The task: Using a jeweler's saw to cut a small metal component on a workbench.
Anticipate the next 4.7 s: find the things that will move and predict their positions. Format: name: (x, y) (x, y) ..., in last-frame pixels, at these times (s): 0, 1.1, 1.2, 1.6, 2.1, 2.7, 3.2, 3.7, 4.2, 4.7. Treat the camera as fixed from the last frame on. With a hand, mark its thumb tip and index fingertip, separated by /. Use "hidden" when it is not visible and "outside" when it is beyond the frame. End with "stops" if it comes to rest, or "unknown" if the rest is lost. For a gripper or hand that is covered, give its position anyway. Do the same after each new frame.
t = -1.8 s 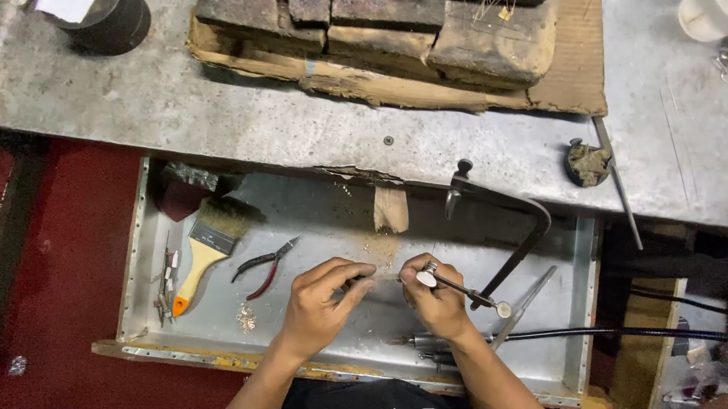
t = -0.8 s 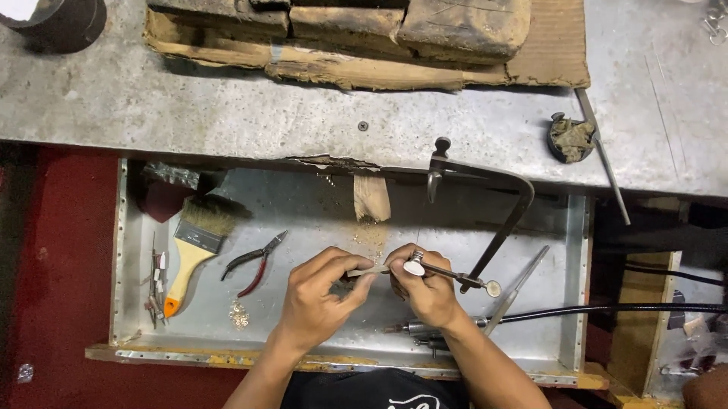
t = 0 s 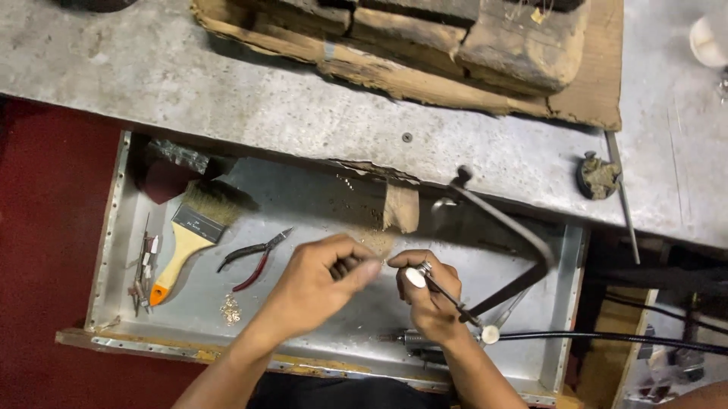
jeweler's saw: (510, 252) (452, 247) (455, 246) (444, 240) (433, 231) (432, 250) (426, 258) (426, 258) (432, 246) (430, 253)
small flat metal strip: (373, 260) (384, 231) (383, 230) stops
left hand: (375, 271)/(377, 274) (383, 236)/(391, 239) (386, 238)/(393, 240) (380, 231)/(389, 235) (379, 231)/(389, 233) (379, 232)/(385, 243) (382, 230)/(386, 244) (382, 237)/(388, 247) (382, 234)/(384, 249) (380, 229)/(380, 248)
right hand: (411, 270)/(392, 264) (397, 242)/(400, 265) (397, 242)/(400, 264) (389, 239)/(389, 263) (384, 235)/(385, 257) (394, 239)/(395, 257) (391, 241)/(395, 260) (392, 255)/(393, 260) (387, 248)/(400, 264) (385, 245)/(395, 263)

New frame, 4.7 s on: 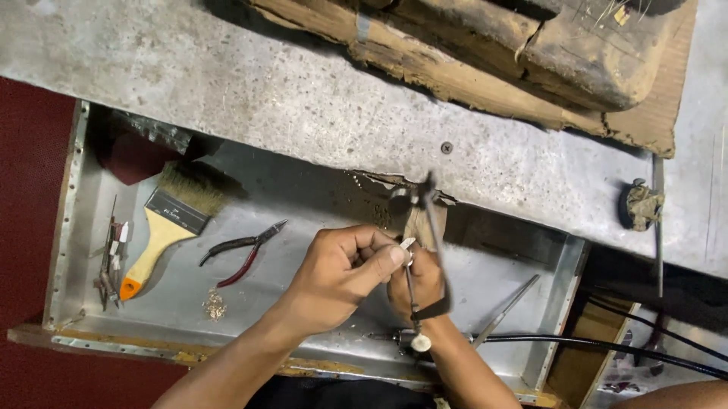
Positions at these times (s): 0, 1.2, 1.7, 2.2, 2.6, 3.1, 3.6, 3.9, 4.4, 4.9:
jeweler's saw: (438, 261) (426, 261) (420, 271) (422, 277) (426, 277) (422, 276) (428, 273) (439, 267) (445, 270) (436, 270)
left hand: (401, 249)/(398, 269) (400, 254)/(394, 271) (401, 255)/(395, 269) (400, 254)/(400, 269) (401, 256)/(399, 273) (397, 248)/(385, 269) (398, 245)/(390, 264) (400, 244)/(392, 261) (407, 234)/(401, 259) (401, 237)/(394, 264)
right hand: (390, 249)/(398, 268) (398, 257)/(411, 278) (390, 258)/(400, 277) (396, 268)/(394, 275) (396, 267)/(396, 261) (397, 271)/(401, 288) (398, 272)/(399, 281) (398, 263)/(399, 271) (398, 255)/(396, 268) (396, 253)/(393, 271)

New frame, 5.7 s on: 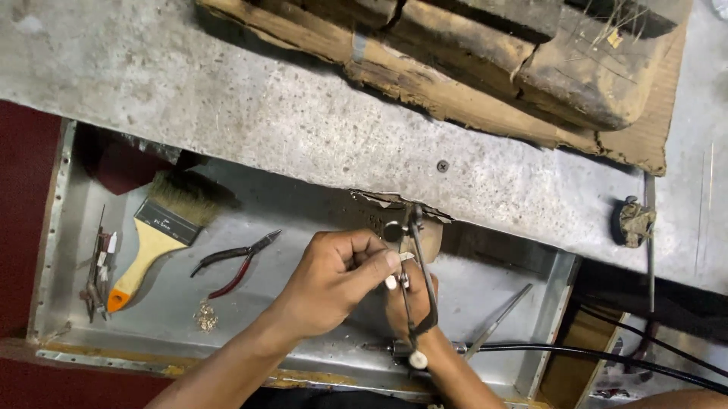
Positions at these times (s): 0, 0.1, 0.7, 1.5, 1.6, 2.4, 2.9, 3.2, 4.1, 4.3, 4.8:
jeweler's saw: (428, 281) (431, 289) (438, 276) (432, 280) (421, 284) (433, 279) (437, 280) (438, 276) (432, 287) (431, 267) (428, 256)
right hand: (392, 269)/(401, 284) (394, 280)/(400, 301) (390, 265)/(401, 282) (388, 248)/(395, 263) (392, 270)/(395, 285) (395, 267)/(396, 271) (394, 268)/(402, 297) (401, 271)/(403, 282) (401, 272)/(407, 294) (396, 265)/(399, 266) (385, 255)/(396, 266)

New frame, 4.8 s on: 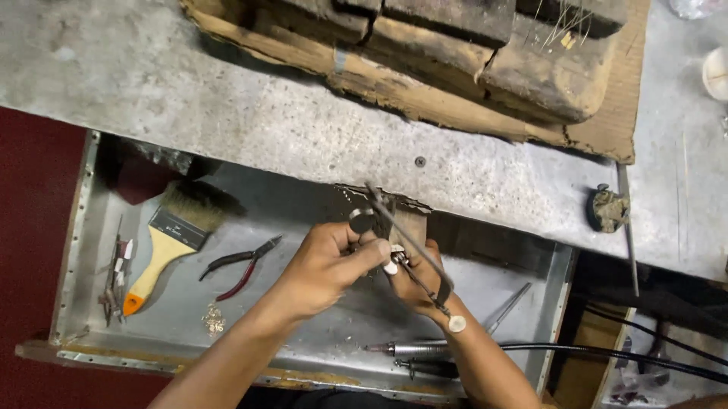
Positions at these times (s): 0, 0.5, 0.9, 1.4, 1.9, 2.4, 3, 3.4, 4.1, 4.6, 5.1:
jeweler's saw: (421, 252) (456, 255) (454, 243) (452, 240) (396, 249) (425, 247) (412, 247) (419, 275) (433, 256) (398, 276) (403, 286)
small flat metal strip: (396, 249) (386, 262) (386, 248) (386, 244) (372, 248) (379, 248) (379, 253) (377, 252) (377, 245) (378, 250) (382, 249)
red-handled pliers: (245, 261) (256, 258) (251, 239) (345, 296) (342, 293) (358, 283) (382, 264) (377, 262) stops
left hand: (384, 243)/(377, 265) (262, 282)/(250, 248) (243, 265)/(245, 241) (337, 314)/(359, 266) (327, 314)/(350, 268) (341, 313)/(365, 259) (344, 308)/(374, 257) (344, 305)/(372, 250) (344, 303)/(372, 245) (344, 307)/(375, 253) (342, 309)/(373, 249)
right hand: (380, 252)/(391, 263) (390, 266)/(387, 290) (388, 257)/(386, 286) (386, 254)/(396, 281) (379, 256)/(401, 286) (384, 255)/(389, 283) (387, 259)/(398, 280) (393, 273)/(395, 285) (392, 258)/(402, 283) (394, 270)/(399, 291) (398, 279)/(392, 285)

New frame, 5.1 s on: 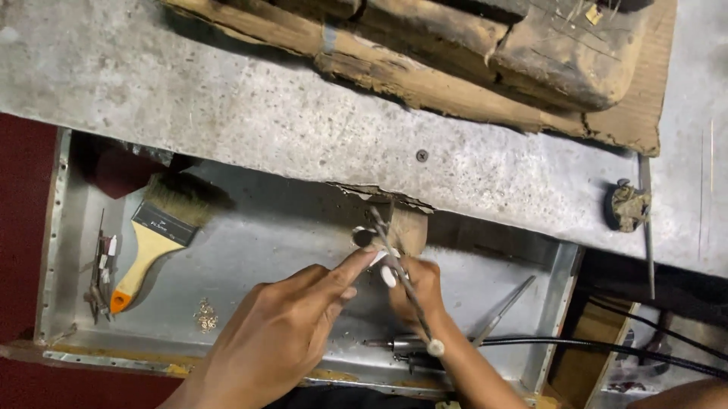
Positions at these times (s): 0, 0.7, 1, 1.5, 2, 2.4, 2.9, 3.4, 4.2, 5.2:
jeweler's saw: (403, 278) (394, 266) (403, 285) (391, 269) (395, 266) (388, 260) (369, 272) (371, 277) (360, 264) (361, 272)
right hand: (397, 271)/(391, 277) (391, 259)/(409, 287) (397, 274)/(390, 282) (395, 266)/(415, 281) (398, 262)/(415, 282) (385, 253)/(406, 283) (391, 263)/(406, 285) (390, 267)/(396, 279) (387, 265)/(405, 284) (387, 260)/(403, 281)

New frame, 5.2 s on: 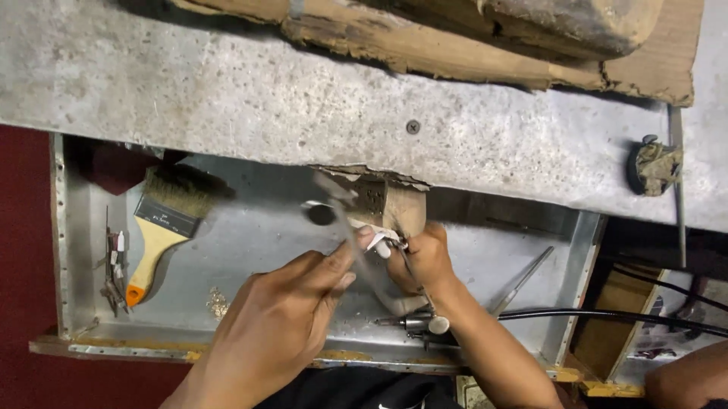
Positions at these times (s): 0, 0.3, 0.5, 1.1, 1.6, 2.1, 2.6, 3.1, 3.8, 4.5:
jeweler's saw: (367, 256) (401, 268) (380, 262) (410, 282) (409, 278) (407, 275) (401, 272) (396, 257) (404, 262) (395, 246)
right hand: (393, 242)/(411, 263) (395, 258)/(401, 264) (408, 261)/(411, 266) (409, 276)/(422, 292) (414, 271)/(412, 279) (411, 269)/(416, 283) (401, 268)/(409, 275) (410, 253)/(395, 244) (413, 264)/(409, 270) (413, 256)/(408, 267)

